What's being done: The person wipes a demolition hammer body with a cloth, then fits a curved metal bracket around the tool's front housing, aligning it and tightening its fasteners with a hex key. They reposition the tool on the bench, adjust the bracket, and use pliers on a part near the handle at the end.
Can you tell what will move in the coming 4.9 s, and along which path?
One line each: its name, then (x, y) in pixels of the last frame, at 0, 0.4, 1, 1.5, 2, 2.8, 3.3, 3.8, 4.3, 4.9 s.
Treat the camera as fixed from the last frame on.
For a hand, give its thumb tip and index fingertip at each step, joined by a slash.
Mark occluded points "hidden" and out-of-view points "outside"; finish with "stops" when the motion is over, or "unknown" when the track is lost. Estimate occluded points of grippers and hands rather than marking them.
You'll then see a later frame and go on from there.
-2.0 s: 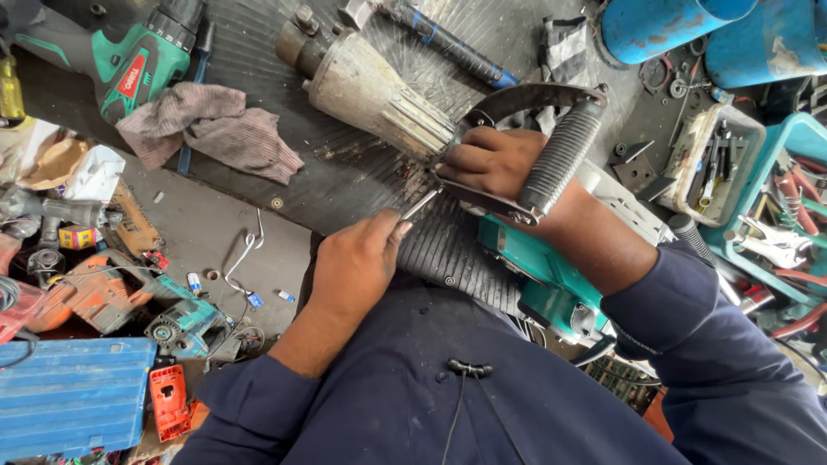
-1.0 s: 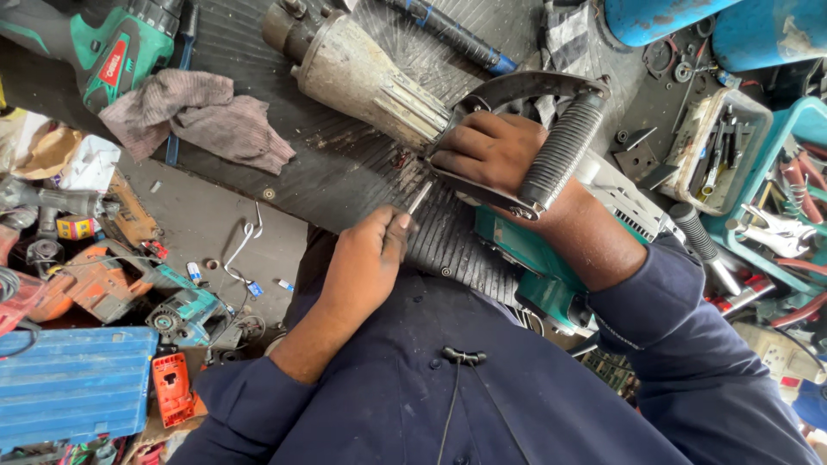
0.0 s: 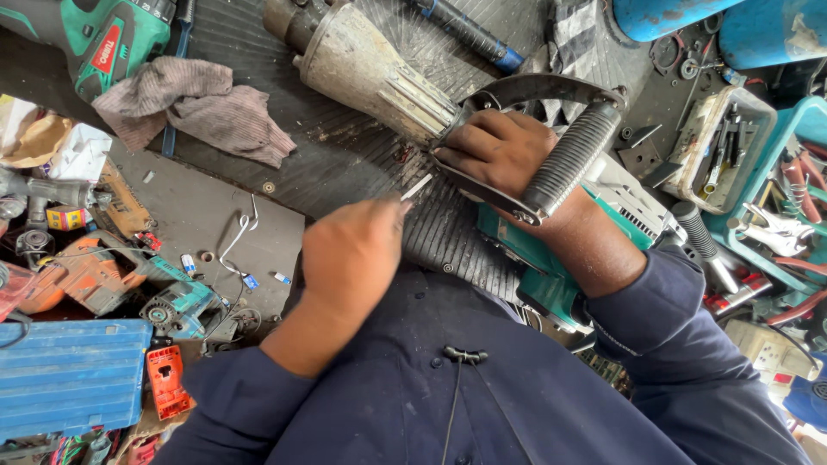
curved metal bracket handle with ribbed grip: (552, 149) (552, 149) (555, 146) (558, 140) (557, 161) (565, 211) (563, 208) (560, 204) stops
long silver hex key: (403, 198) (404, 209) (396, 215) (398, 195) (445, 206) (427, 248) (430, 247) (432, 241) stops
left hand: (404, 209)/(395, 201) (405, 196)/(424, 225) (397, 220)/(397, 232) (409, 194)/(412, 166) (413, 189)/(434, 173) (438, 218)/(436, 203) (421, 220)/(437, 200) (425, 210)/(433, 193) stops
right hand: (464, 187)/(439, 146) (459, 186)/(441, 147) (459, 186)/(444, 150) (460, 183)/(449, 147) (452, 196)/(456, 162) (456, 227)/(453, 190) (452, 215)/(451, 184) (463, 207)/(450, 178) stops

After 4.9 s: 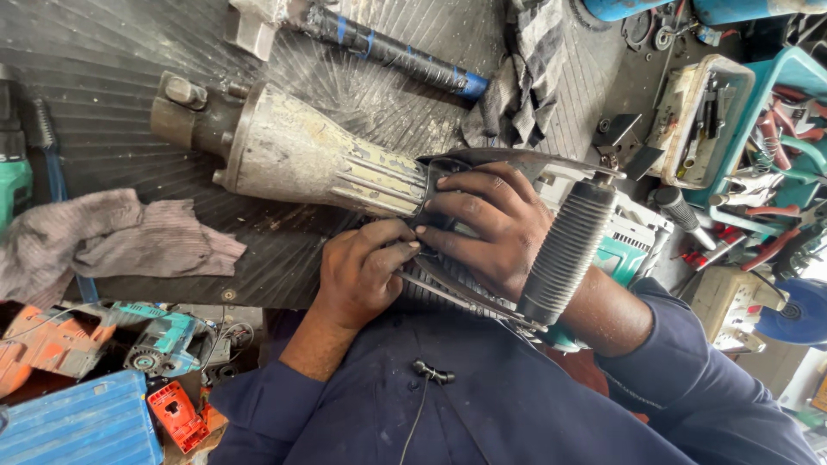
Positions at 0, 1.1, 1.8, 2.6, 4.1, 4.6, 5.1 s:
right hand: (450, 253)/(423, 230) (432, 251)/(426, 225) (459, 246)/(421, 232) (459, 252)/(433, 233) (438, 249)/(422, 226) (452, 253)/(425, 238) (451, 249)/(427, 225)

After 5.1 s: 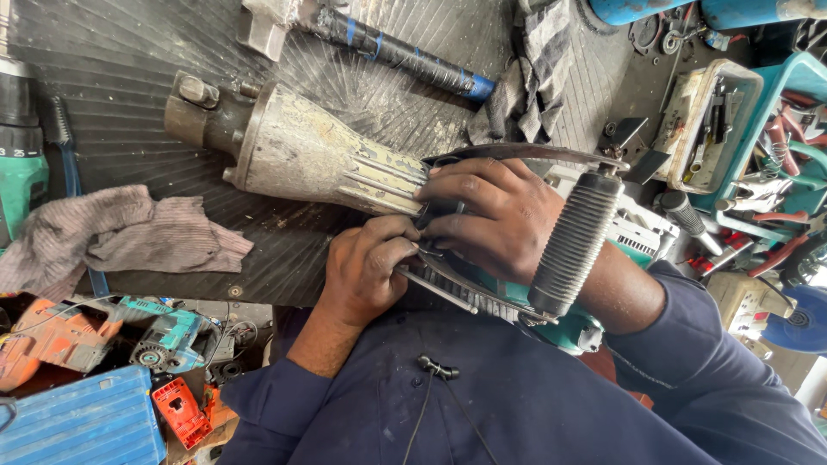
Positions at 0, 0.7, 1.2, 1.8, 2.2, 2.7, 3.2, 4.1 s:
curved metal bracket handle with ribbed grip: (552, 236) (536, 216) (520, 180) (510, 168) (516, 182) (528, 196) (549, 234) (562, 248)
long silver hex key: (421, 283) (411, 265) (397, 230) (395, 217) (394, 236) (409, 251) (417, 285) (431, 287)
left hand: (408, 243)/(406, 242) (391, 235)/(399, 224) (381, 212)/(399, 198) (382, 203)/(394, 188) (379, 214)/(391, 199) (388, 231)/(403, 217) (406, 252)/(408, 243) (415, 255)/(421, 250)
right hand: (455, 250)/(432, 226) (446, 241)/(426, 218) (432, 221)/(416, 197) (430, 218)/(420, 191) (431, 231)/(419, 195) (440, 233)/(426, 214) (455, 253)/(431, 233) (464, 262)/(436, 243)

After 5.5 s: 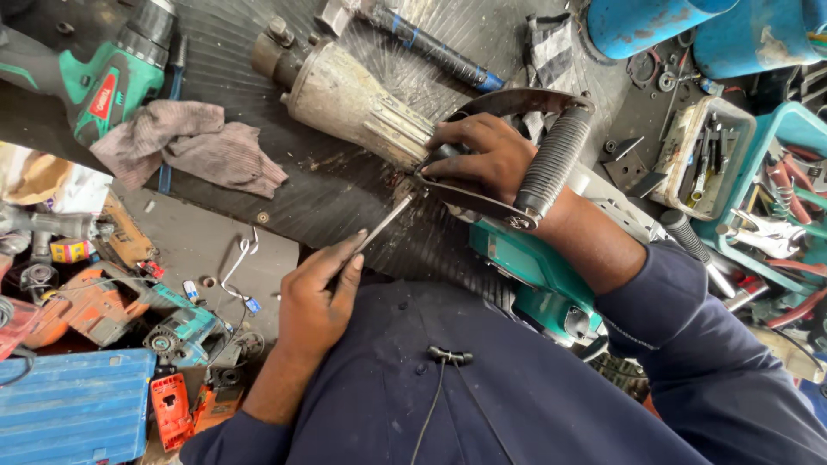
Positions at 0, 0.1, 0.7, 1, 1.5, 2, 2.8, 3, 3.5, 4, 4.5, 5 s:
long silver hex key: (367, 240) (373, 238) (379, 243) (380, 235) (379, 236) (378, 262) (377, 249) (378, 250) (379, 278) (377, 276) (385, 251) (385, 238)
left hand: (359, 258)/(359, 234) (368, 259)/(370, 231) (367, 256)/(384, 240) (365, 262)/(377, 228) (380, 245)/(374, 259) (386, 246)/(403, 269) (386, 248)/(378, 239) (383, 251)/(373, 253) (382, 267)/(385, 290) (385, 266)/(376, 263) (389, 247)/(387, 245) (382, 248)/(382, 256)
right hand: (440, 191)/(426, 168) (439, 192)/(426, 168) (447, 200)/(428, 174) (445, 196)/(426, 169) (443, 195)/(423, 170) (444, 195)/(423, 174) (441, 199)/(421, 176) (447, 199)/(424, 181) (454, 209)/(424, 195) (455, 210)/(426, 189) (510, 298)/(475, 247) (475, 313)/(464, 290)

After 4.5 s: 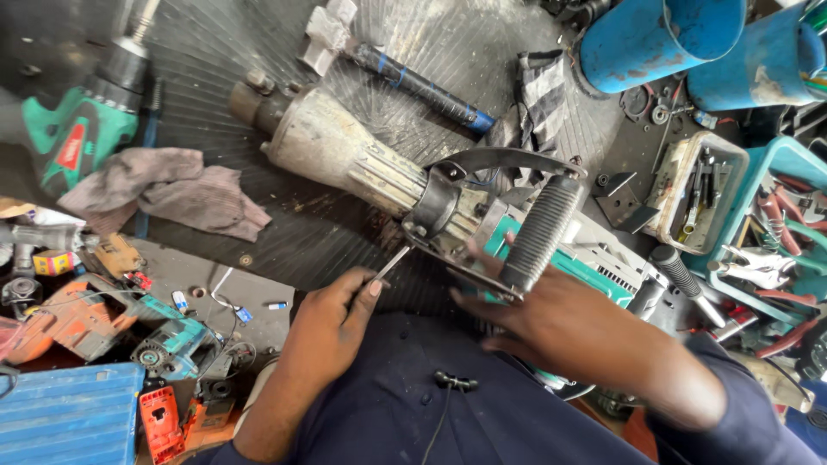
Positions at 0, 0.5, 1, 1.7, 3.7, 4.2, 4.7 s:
long silver hex key: (375, 279) (370, 278) (351, 272) (334, 228) (346, 245) stops
left hand: (377, 284)/(376, 279) (370, 284)/(370, 289) (342, 287)/(355, 275) (199, 186)/(152, 93) (252, 249)/(234, 216) (257, 241)/(244, 210) (249, 220)/(225, 174)
right hand: (500, 342)/(465, 290) (464, 357)/(453, 333) (371, 320)/(376, 275) (372, 283)/(386, 261) unknown

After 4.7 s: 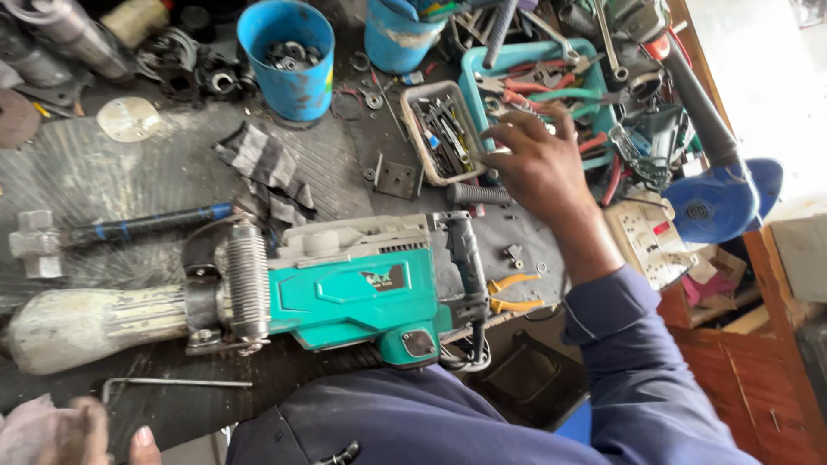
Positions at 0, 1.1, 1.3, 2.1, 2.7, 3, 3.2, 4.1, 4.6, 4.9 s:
yellow-handled long-nose pliers: (508, 293) (578, 229) (408, 382) (144, 423) stops
small metal nut: outside outside outside outside (155, 266) (203, 276) (207, 273) (219, 277) stops
left hand: (140, 415)/(89, 395) (267, 343)/(214, 309) (195, 370)/(157, 345) outside (158, 267)/(152, 258) (209, 282)/(196, 268) (211, 281)/(199, 270) (219, 285)/(208, 282) (232, 289)/(211, 285) (234, 285)/(212, 284)
right hand: (486, 165)/(492, 135) (572, 274)/(565, 240) (445, 371)/(422, 337) (249, 415)/(229, 411) (285, 235)/(268, 187) (251, 276)/(234, 263) (250, 270)/(236, 256) (244, 276)/(224, 267) (240, 277)/(220, 264) (257, 270)/(229, 262)

